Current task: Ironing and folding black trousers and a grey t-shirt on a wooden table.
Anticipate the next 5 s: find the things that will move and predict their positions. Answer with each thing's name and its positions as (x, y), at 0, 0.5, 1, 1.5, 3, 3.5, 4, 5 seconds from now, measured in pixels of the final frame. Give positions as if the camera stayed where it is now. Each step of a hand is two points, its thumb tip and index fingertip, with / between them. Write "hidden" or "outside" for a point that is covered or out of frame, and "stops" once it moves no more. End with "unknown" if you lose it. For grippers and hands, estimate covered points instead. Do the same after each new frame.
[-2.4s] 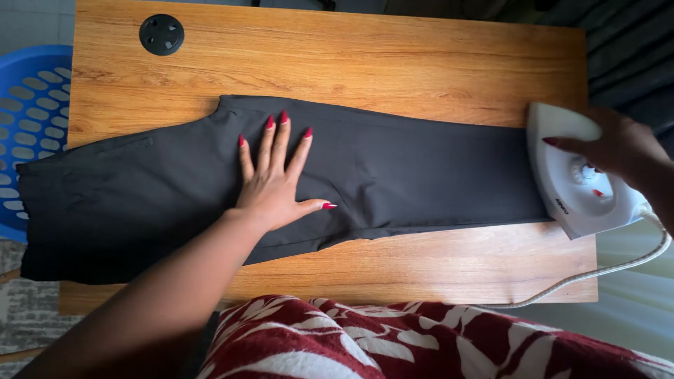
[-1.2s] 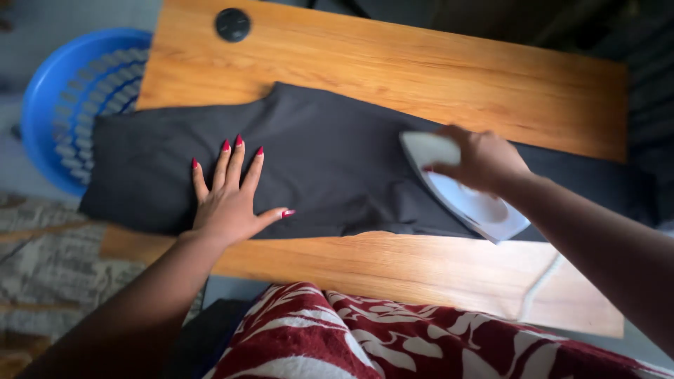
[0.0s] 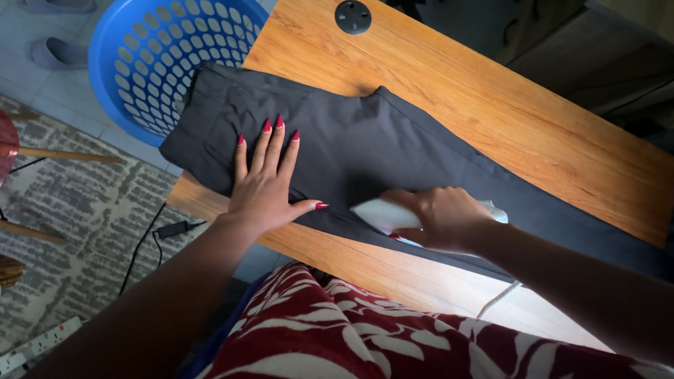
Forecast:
white clothes iron: (432, 223) (387, 211) (431, 203) (457, 226) (666, 360) outside outside hidden
black trousers: (379, 171) (379, 171) (379, 171) (379, 171) (379, 171) (379, 171) (379, 171) (390, 190)
left hand: (319, 207)/(293, 134) (273, 202)/(222, 129) (272, 203)/(220, 128) (351, 227)/(344, 162) (429, 251)/(442, 201) (425, 256)/(440, 204) (427, 264)/(450, 216) (413, 271)/(440, 224)
right hand: (389, 239)/(379, 197) (357, 218)/(351, 174) (397, 193)/(399, 149) (417, 214)/(426, 174) (594, 331)/(599, 280) outside outside (639, 293)/(614, 276)

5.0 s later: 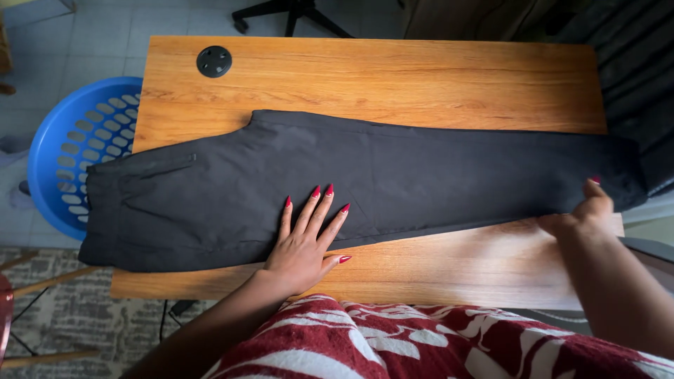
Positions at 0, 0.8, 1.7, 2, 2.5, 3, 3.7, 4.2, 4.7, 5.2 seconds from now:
black trousers: (342, 184) (376, 176) (360, 178) (350, 183) (340, 180) (378, 195) (378, 199) (385, 191) (385, 191) (394, 201)
left hand: (344, 258)/(345, 206) (419, 233)/(404, 177) (189, 129)/(256, 125) (269, 197)/(246, 184) (205, 181)/(209, 175) (244, 180)/(238, 178) (252, 173)/(256, 165) (261, 156)/(274, 152) (254, 168)/(253, 159) (278, 189)/(279, 182)
right hand: (585, 177)/(561, 170) outside (292, 226)/(253, 188) (362, 227)/(353, 194) (457, 179)/(477, 169) (486, 204)/(504, 211) (348, 293)/(334, 258) (327, 283)/(326, 241) (481, 249)/(484, 235) (507, 247)/(506, 234)

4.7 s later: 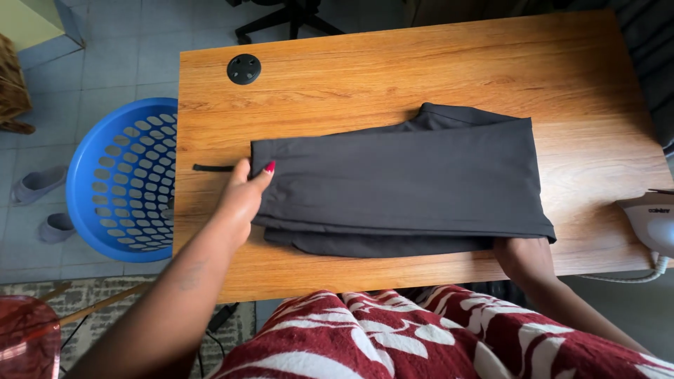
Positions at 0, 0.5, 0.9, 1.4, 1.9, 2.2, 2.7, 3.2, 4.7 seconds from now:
black trousers: (400, 184) (410, 193) (408, 194) (410, 194) (414, 194) (418, 197) (409, 192) (405, 192) (362, 186)
left hand: (270, 168)/(269, 161) (295, 187)/(295, 181) (295, 192)/(291, 182) (298, 189)/(293, 178) (298, 187)/(293, 176) (303, 189)/(299, 180) (297, 179)/(289, 170) (303, 182)/(265, 154) (368, 239)/(360, 188)
right hand: (504, 232)/(506, 217) (531, 227)/(528, 214) (571, 246)/(548, 240) (557, 241)/(545, 242) (571, 258)/(561, 253) (577, 260)/(562, 251) (578, 254)/(570, 253) (481, 207)/(498, 176) (673, 200)/(668, 172)

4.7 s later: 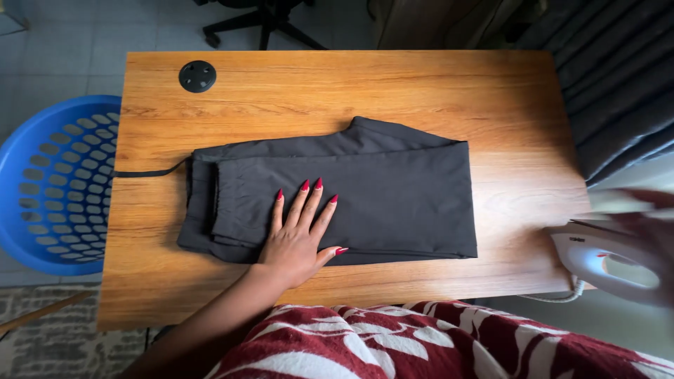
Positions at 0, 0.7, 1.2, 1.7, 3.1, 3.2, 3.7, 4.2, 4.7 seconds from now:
white clothes iron: (616, 261) (616, 261) (529, 214) (383, 222) (390, 168) (401, 166) (455, 175) (491, 207) (450, 229)
left hand: (341, 249)/(334, 198) (342, 245)/(336, 193) (337, 242)/(324, 194) (335, 254)/(315, 188) (332, 229)/(309, 170) (333, 228)/(309, 170) (333, 229)/(308, 171) (333, 231)/(309, 170) (327, 234)/(307, 172)

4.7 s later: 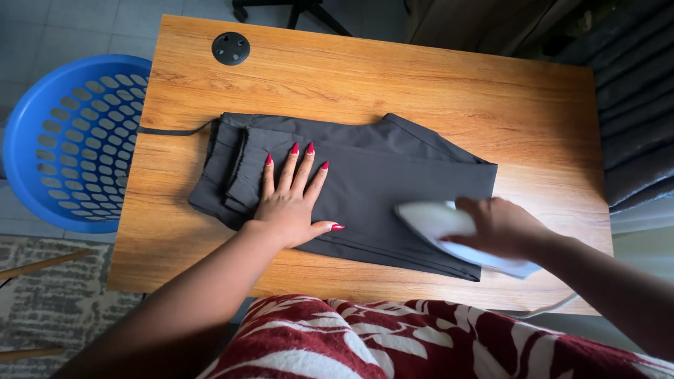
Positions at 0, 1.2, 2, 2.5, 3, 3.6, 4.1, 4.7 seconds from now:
white clothes iron: (471, 238) (395, 209) (364, 221) (333, 225) (305, 214) (293, 223) (306, 208) (376, 217)
left hand: (336, 228)/(324, 164) (330, 228)/(315, 161) (266, 214)/(257, 169) (248, 195)/(189, 161) (236, 189)/(194, 173) (230, 188)/(197, 172) stops
right hand: (441, 239)/(455, 206) (362, 209)/(381, 180) (338, 224)/(355, 184) (315, 232)/(328, 195) (286, 216)/(309, 179) (281, 231)/(295, 191) (285, 195)/(313, 161) (350, 207)/(375, 179)

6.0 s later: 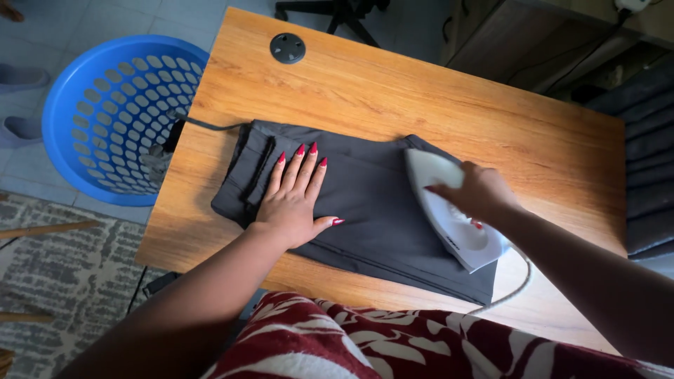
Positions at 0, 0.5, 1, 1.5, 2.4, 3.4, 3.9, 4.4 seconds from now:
white clothes iron: (458, 211) (499, 227) (494, 273) (497, 287) (453, 256) (428, 245) (380, 224) (354, 221)
left hand: (337, 220)/(322, 160) (338, 222)/(322, 160) (338, 221)/(322, 161) (334, 220)/(322, 159) (333, 220)/(327, 168) (290, 208)/(288, 168) (268, 210)/(281, 179) (252, 184)/(265, 178)
right hand: (429, 187)/(457, 182) (477, 205)/(505, 216) (479, 270)/(493, 241) (470, 282)/(484, 250) (429, 266)/(436, 225) (409, 272)/(406, 229) (349, 239)/(365, 202) (318, 224)/(343, 193)

